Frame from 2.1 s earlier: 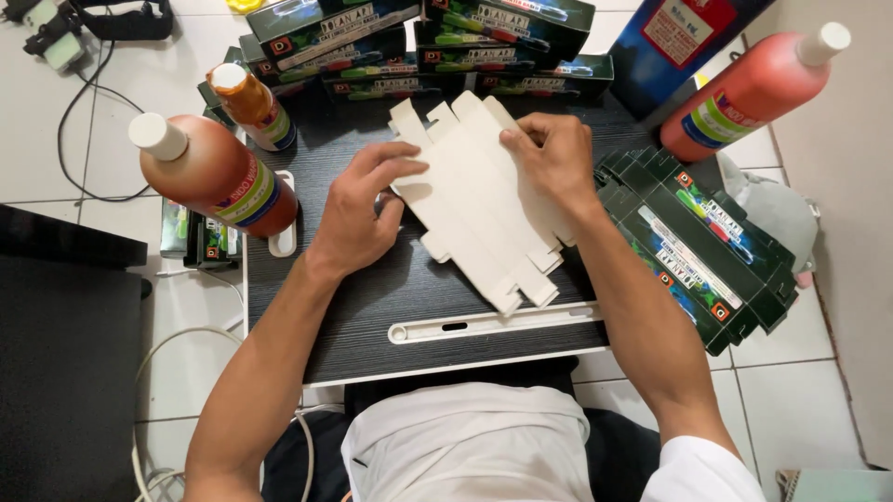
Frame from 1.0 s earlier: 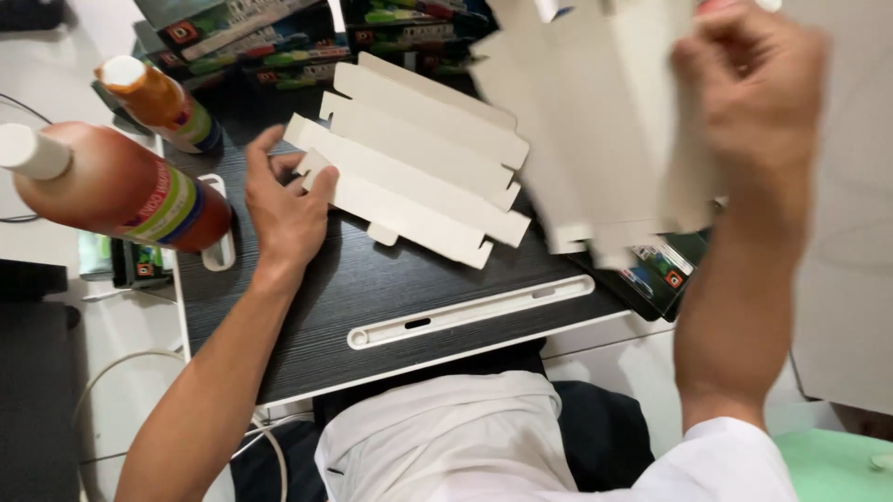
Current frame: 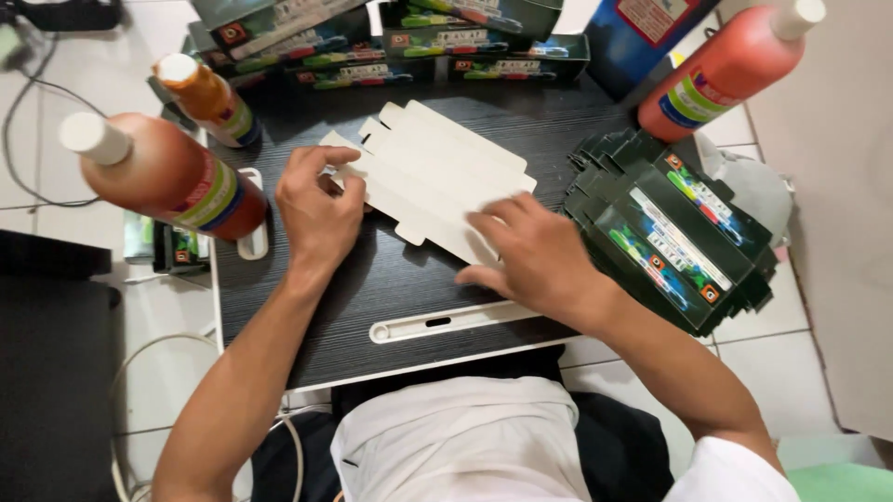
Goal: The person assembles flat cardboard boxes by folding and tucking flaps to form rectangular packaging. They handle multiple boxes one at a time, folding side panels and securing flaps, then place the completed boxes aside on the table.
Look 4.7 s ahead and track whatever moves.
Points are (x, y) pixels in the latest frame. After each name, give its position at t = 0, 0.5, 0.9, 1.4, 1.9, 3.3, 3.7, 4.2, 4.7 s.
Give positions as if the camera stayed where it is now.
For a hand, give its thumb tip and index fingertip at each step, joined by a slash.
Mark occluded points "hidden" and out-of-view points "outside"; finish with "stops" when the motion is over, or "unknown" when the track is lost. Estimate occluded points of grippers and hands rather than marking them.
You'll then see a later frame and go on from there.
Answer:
flat cardboard box blank, green with white inside: (430, 181) (431, 218) (435, 216) (416, 199) (408, 200) stops
left hand: (347, 177)/(356, 155) (340, 163)/(363, 145) (415, 192)/(416, 186) (474, 233)/(451, 233) (460, 238)/(451, 208) (452, 259)/(434, 193) (452, 256)/(452, 192) (449, 251)/(439, 183) (448, 253)/(444, 166)
right hand: (462, 279)/(469, 220) (460, 155)/(478, 113) (494, 175)/(500, 140) (488, 163)/(488, 153) (458, 183)/(474, 143) (445, 131)/(500, 149) (450, 128)/(486, 153) (448, 144)/(485, 157) (453, 182)/(493, 194)

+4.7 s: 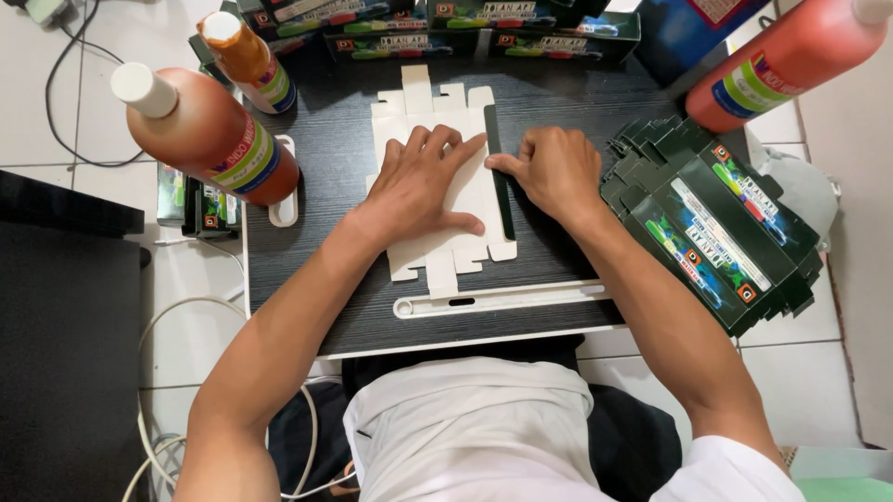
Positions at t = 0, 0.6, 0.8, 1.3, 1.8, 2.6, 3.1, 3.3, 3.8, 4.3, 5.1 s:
left hand: (480, 233)/(482, 143) (484, 234)/(487, 164) (483, 234)/(488, 164) (481, 238)/(490, 165) (481, 237)/(487, 163) (476, 237)/(480, 141) (481, 233)/(492, 165) (481, 234)/(491, 166) (482, 233)/(492, 166) (482, 236)/(480, 150) (478, 235)/(468, 139)
right hand: (489, 160)/(529, 176) (500, 227)/(539, 237) (501, 241)/(539, 239) (496, 237)/(533, 208) (500, 245)/(522, 201) (485, 168)/(517, 151) (476, 127)/(518, 126) (478, 114)/(525, 121) (478, 100)/(533, 116) (479, 105)/(523, 120) (492, 176)/(526, 185)

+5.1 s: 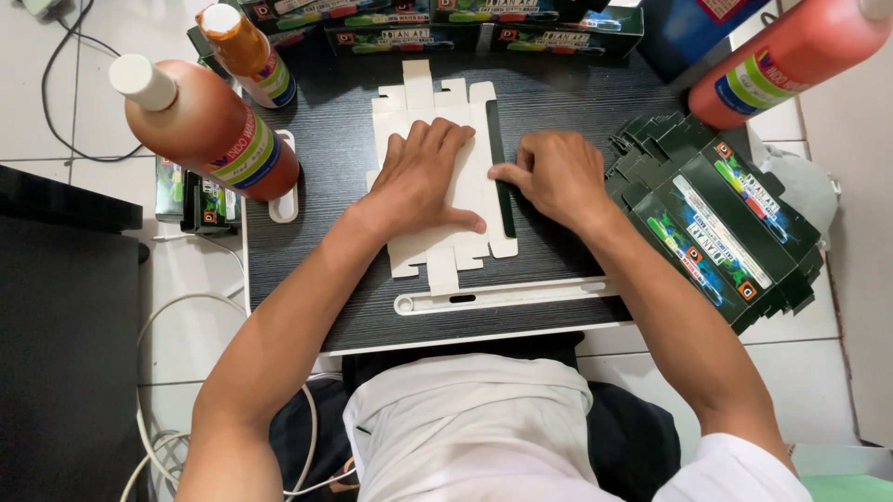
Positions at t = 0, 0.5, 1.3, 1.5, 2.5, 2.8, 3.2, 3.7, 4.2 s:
flat cardboard box blank, green with white inside: (441, 177) (441, 178) (441, 178) (453, 183) (461, 193) stops
left hand: (479, 232)/(470, 135) (481, 234)/(469, 134) (481, 231)/(469, 137) (483, 216)/(475, 139) (468, 166)/(459, 135) (479, 183)/(465, 142) (478, 207)/(464, 146) stops
right hand: (494, 173)/(528, 181) (501, 216)/(537, 225) (486, 171)/(515, 158) (515, 159)/(523, 161) (477, 190)/(474, 184) (489, 157)/(495, 156) (473, 125)/(501, 129) (479, 156)/(508, 161) (487, 191)/(525, 200)

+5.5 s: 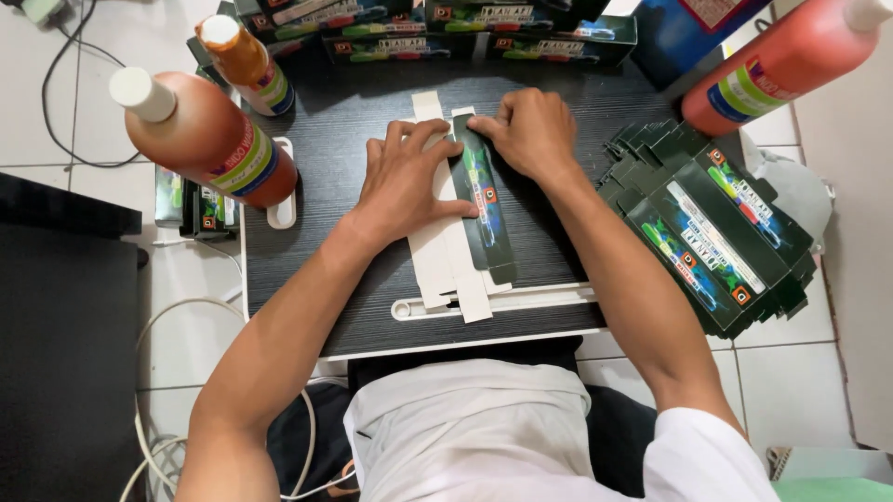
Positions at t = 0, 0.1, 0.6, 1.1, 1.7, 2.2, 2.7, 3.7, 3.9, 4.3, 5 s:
left hand: (475, 215)/(460, 150) (474, 216)/(459, 150) (477, 215)/(460, 149) (472, 213)/(458, 154) (474, 214)/(457, 153) (476, 212)/(458, 154) (475, 215)/(458, 154) (475, 218)/(458, 148) (478, 214)/(454, 128) (483, 178)/(460, 117) (452, 156)/(451, 119)
right hand: (468, 119)/(510, 136) (467, 122)/(510, 136) (467, 128)/(509, 141) (480, 172)/(513, 178) (493, 219)/(529, 229) (502, 257)/(540, 262) (501, 257)/(539, 248) (468, 138)/(511, 135) (476, 126)/(508, 133) (506, 97)/(501, 127) (475, 158)/(490, 131)

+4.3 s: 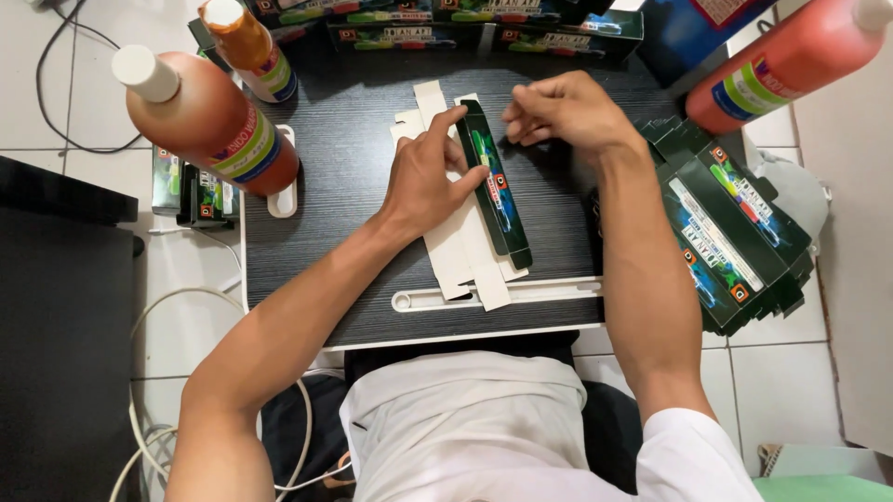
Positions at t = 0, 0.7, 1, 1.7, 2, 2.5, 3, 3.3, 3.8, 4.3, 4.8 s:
flat cardboard box blank, green with white inside: (466, 195) (457, 196) (442, 193) (444, 190) (461, 189) stops
left hand: (486, 171)/(465, 110) (456, 148)/(456, 111) (462, 149)/(453, 130) (446, 190)/(411, 143) (462, 195)/(431, 129) (481, 233)/(449, 134) (484, 234)/(450, 131) (483, 234)/(449, 132) (483, 238)/(454, 134) stops
right hand: (511, 90)/(505, 120) (478, 151)/(494, 124) (458, 151)/(479, 114) (456, 165)/(467, 110) (463, 163)/(472, 112) (464, 108)/(490, 112) (464, 128)/(495, 116) (470, 152)/(506, 142) (482, 196)/(524, 195) (498, 251)/(534, 241) (488, 152)/(514, 155)

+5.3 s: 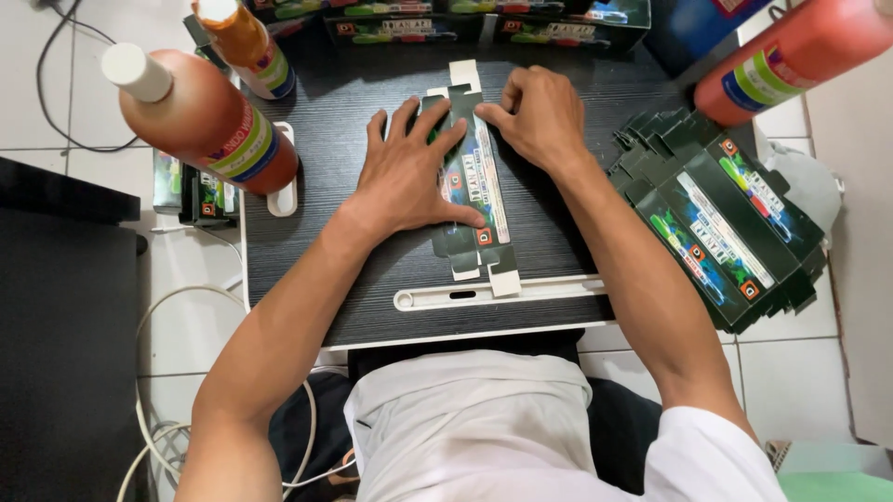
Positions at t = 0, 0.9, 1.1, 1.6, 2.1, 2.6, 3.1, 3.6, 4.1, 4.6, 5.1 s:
left hand: (482, 228)/(463, 122) (484, 228)/(464, 124) (483, 228)/(462, 124) (488, 247)/(463, 122) (489, 250)/(462, 121) (488, 249)/(463, 120) (488, 249)/(463, 119) (492, 246)/(462, 125) (464, 144)/(408, 77) (452, 134)/(445, 122) (434, 112)/(441, 107)
right hand: (479, 107)/(512, 113) (489, 185)/(529, 191) (495, 214)/(533, 216) (494, 250)/(536, 226) (490, 232)/(520, 185) (477, 189)/(510, 145) (467, 128)/(509, 121) (472, 151)/(492, 126) (470, 162)/(491, 126) (470, 160)/(488, 122) (500, 114)/(484, 94)

